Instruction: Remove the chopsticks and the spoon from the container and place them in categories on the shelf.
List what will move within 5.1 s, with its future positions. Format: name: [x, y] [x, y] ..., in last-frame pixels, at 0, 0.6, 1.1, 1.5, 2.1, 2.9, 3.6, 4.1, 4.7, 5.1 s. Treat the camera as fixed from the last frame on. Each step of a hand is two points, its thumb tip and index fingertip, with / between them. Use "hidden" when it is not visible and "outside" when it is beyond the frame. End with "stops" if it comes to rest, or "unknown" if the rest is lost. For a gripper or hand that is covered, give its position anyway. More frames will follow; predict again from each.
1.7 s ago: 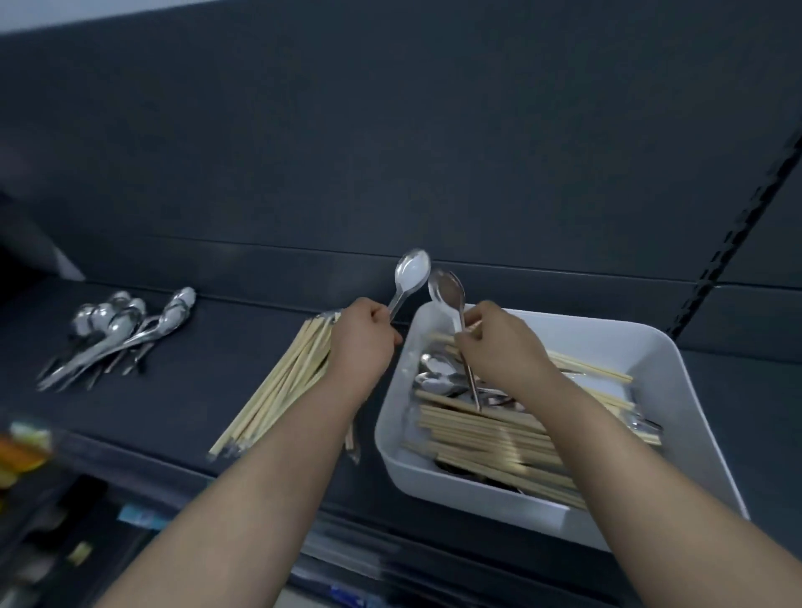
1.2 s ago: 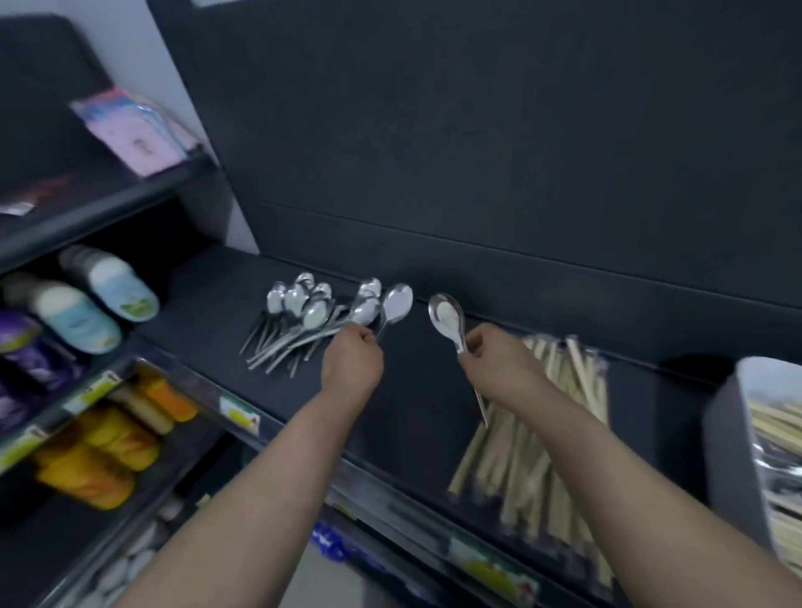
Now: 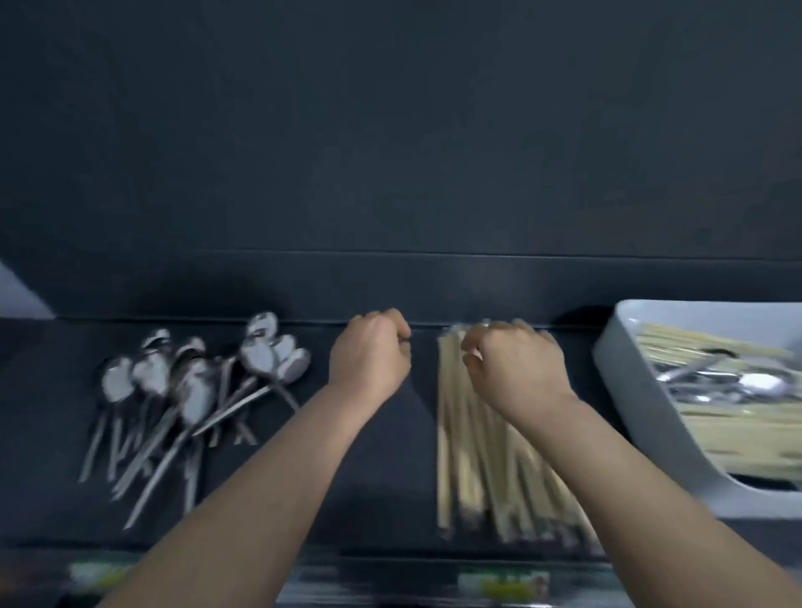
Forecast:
metal spoon: hidden [750, 360] [717, 302] [708, 308] [713, 330] [438, 336] [148, 382] hidden hidden hidden
metal spoons: hidden hidden hidden hidden outside [507, 330] [230, 370] hidden hidden hidden
left hand: [399, 336]/[407, 330] [730, 377]/[729, 381] [694, 318]/[687, 325] [681, 323]/[676, 327] [698, 337]/[686, 339] [434, 372]/[439, 352] [138, 408]/[143, 393] [313, 356]/[327, 350] [757, 403]/[758, 401] [759, 410]/[747, 397]
right hand: [470, 348]/[465, 345] outside [772, 365]/[733, 354] [736, 382]/[719, 361] outside [530, 368]/[516, 341] [222, 395]/[226, 386] [360, 383]/[358, 366] outside outside

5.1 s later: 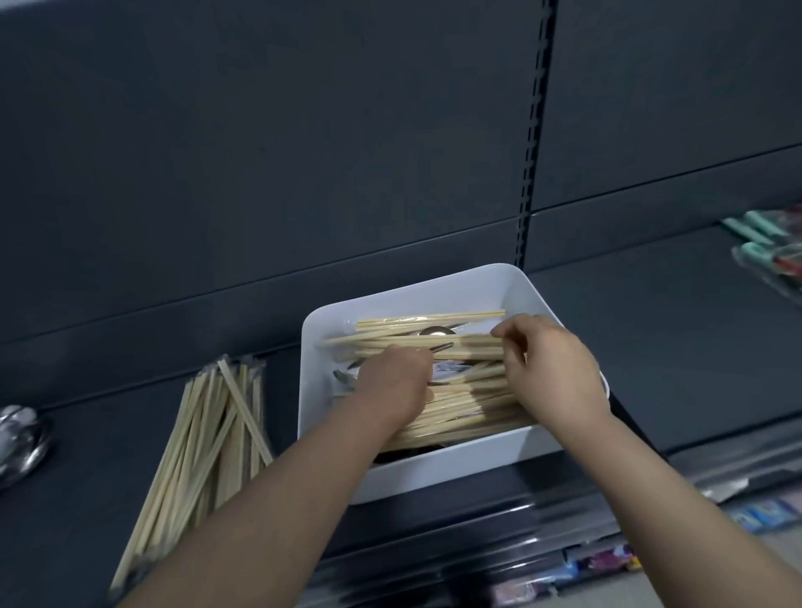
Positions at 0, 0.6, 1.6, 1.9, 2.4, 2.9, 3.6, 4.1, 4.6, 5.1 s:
wrapped wooden chopsticks: hidden [385, 280] [177, 448] hidden hidden hidden hidden hidden hidden hidden
packs of wrapped wooden chopsticks: hidden hidden hidden hidden hidden [401, 319] [433, 365] [310, 315] [173, 438] hidden
packs of wrapped wooden chopsticks: hidden hidden hidden hidden hidden hidden [482, 319] [386, 278] [227, 408] hidden
left hand: [428, 383]/[425, 371] [370, 302]/[378, 292] [174, 421]/[184, 412] [266, 363]/[276, 356] [440, 400]/[438, 383] [397, 337]/[398, 342] [423, 417]/[425, 400] [323, 317]/[331, 325] [186, 430]/[187, 439] [213, 388]/[229, 377]
right hand: [513, 336]/[494, 326] [476, 386]/[468, 375] [202, 429]/[226, 432] [314, 368]/[308, 363] [523, 339]/[499, 334] [472, 392]/[461, 375] [511, 335]/[504, 341] [388, 290]/[392, 253] [238, 411]/[235, 392] [261, 390]/[253, 382]

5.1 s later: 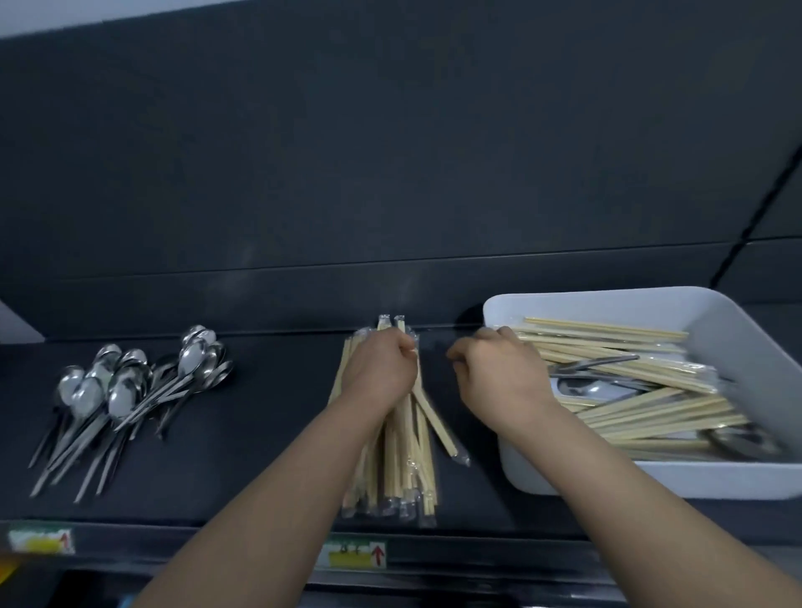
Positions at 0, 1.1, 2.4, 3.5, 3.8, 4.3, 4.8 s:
bunch of wrapped wooden chopsticks: [614, 351] [650, 347] [558, 332] [376, 416] hidden hidden hidden
left hand: [406, 347]/[415, 341] [582, 327]/[567, 319] [560, 368]/[560, 358] [365, 383]/[367, 375] [455, 356]/[467, 352] [608, 372]/[624, 367] [584, 365]/[583, 366]
right hand: [463, 359]/[448, 350] [704, 355]/[669, 340] [580, 341]/[570, 339] [416, 410]/[417, 400] [505, 381]/[481, 367] [746, 391]/[707, 374] [728, 354]/[693, 342]

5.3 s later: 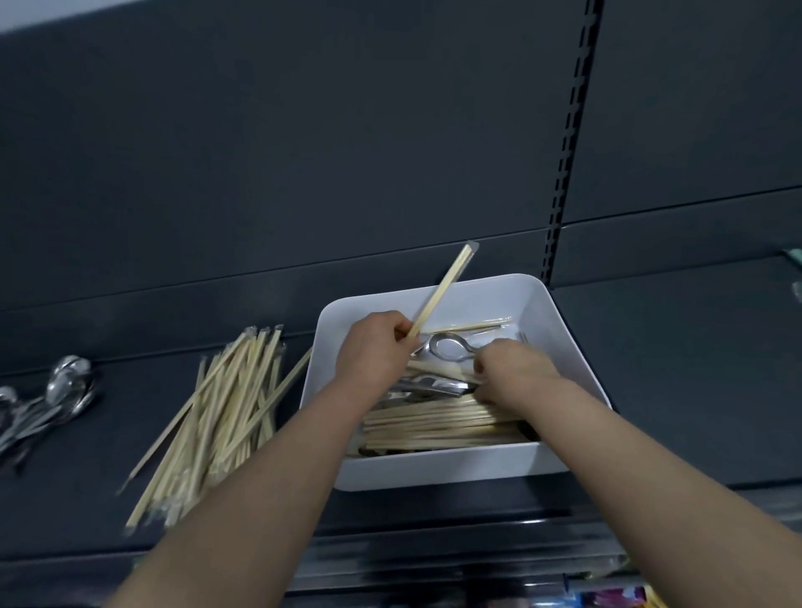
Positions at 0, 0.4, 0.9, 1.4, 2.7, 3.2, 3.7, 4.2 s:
wrapped wooden chopsticks: [424, 316] [405, 300] [238, 382] hidden hidden hidden hidden hidden
wrapped wooden chopsticks: [461, 374] [464, 340] [275, 370] hidden hidden hidden hidden hidden
two packs of wrapped wooden chopsticks: hidden hidden hidden hidden [418, 345] [318, 259] [190, 386] hidden
wrapped wooden chopsticks: hidden hidden hidden hidden hidden [422, 339] [243, 379] hidden
left hand: [418, 333]/[413, 335] [407, 312]/[407, 312] [245, 364]/[233, 355] [221, 368]/[235, 362] [410, 352]/[415, 348] [313, 277]/[315, 267] [183, 396]/[192, 396] [201, 376]/[217, 369]
right hand: [481, 382]/[479, 365] [490, 350]/[485, 346] [285, 376]/[276, 367] [261, 376]/[262, 376] [490, 389]/[478, 379] [461, 342]/[442, 332] [252, 395]/[250, 383] [242, 386]/[232, 375]

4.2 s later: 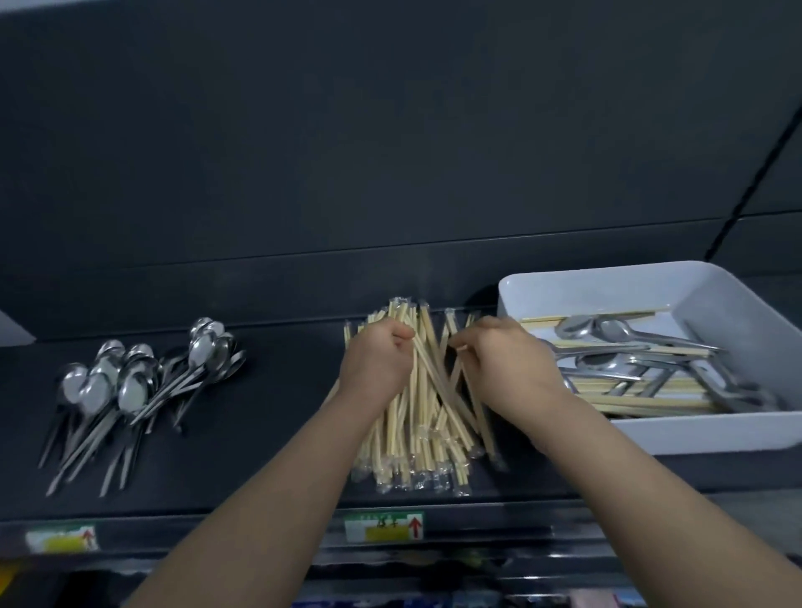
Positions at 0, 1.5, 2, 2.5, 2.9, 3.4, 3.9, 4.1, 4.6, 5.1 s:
metal spoon: [652, 337] [648, 337] [555, 281] [282, 355] [185, 367] hidden hidden hidden hidden hidden
metal spoon: hidden [618, 364] [540, 254] [167, 379] [98, 390] hidden hidden hidden hidden hidden
two packs of wrapped wooden chopsticks: hidden hidden hidden hidden hidden hidden hidden [628, 407] [644, 380] [588, 287]
left hand: [403, 337]/[413, 332] [608, 378]/[612, 374] [543, 254]/[544, 255] [173, 384]/[174, 379] [113, 416]/[122, 403] [164, 354]/[185, 348] [479, 331]/[497, 330] [594, 340]/[607, 345] [606, 375]/[598, 369] [559, 301]/[549, 302]
right hand: [469, 347]/[446, 337] [695, 342]/[685, 343] [596, 294]/[587, 287] [289, 355]/[280, 344] [180, 372]/[171, 371] [228, 361]/[233, 363] [546, 348]/[533, 346] [693, 356]/[662, 345] [720, 343]/[698, 332] [651, 354]/[631, 355]

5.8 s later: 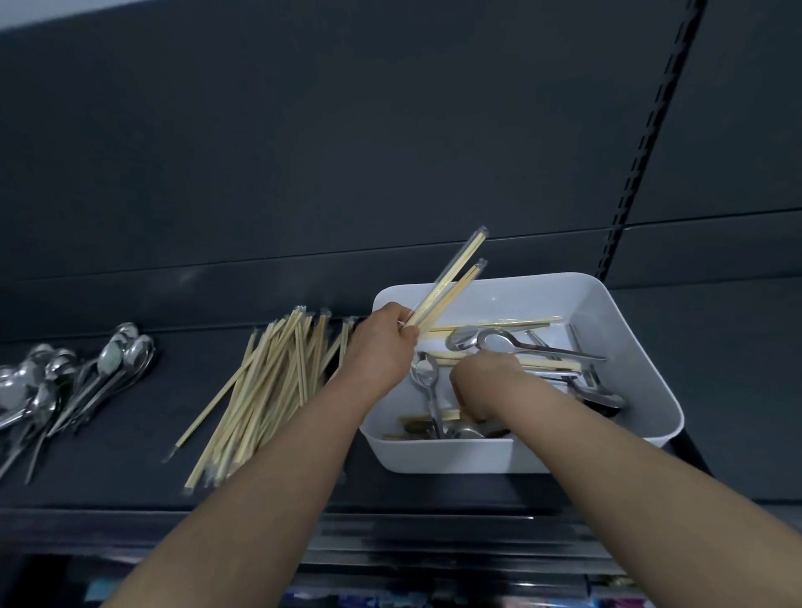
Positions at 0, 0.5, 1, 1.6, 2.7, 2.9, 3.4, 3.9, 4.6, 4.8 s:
two packs of wrapped wooden chopsticks: [426, 310] [399, 255] [240, 320] hidden hidden hidden hidden hidden hidden hidden
wrapped wooden chopsticks: hidden [463, 325] [343, 365] hidden hidden hidden hidden hidden hidden hidden
metal spoon: [536, 349] [536, 349] [536, 349] [536, 349] [529, 350] [523, 337] [425, 271] [173, 350] hidden hidden
metal spoon: hidden hidden hidden hidden [463, 397] [459, 398] [365, 277] [72, 360] hidden hidden
left hand: [412, 324]/[414, 322] [385, 282]/[394, 277] [245, 337]/[253, 335] [257, 347]/[274, 342] [465, 370]/[449, 375] [458, 380]/[448, 374] [359, 283]/[353, 264] [78, 377]/[99, 370] [78, 350]/[101, 341] [176, 330]/[192, 324]
right hand: [477, 399]/[471, 393] [471, 327]/[463, 329] [312, 323]/[317, 321] [313, 353]/[305, 347] [563, 357]/[548, 348] [567, 347]/[552, 345] [445, 282]/[440, 282] [164, 354]/[170, 353] [137, 350]/[144, 352] [227, 346]/[228, 346]

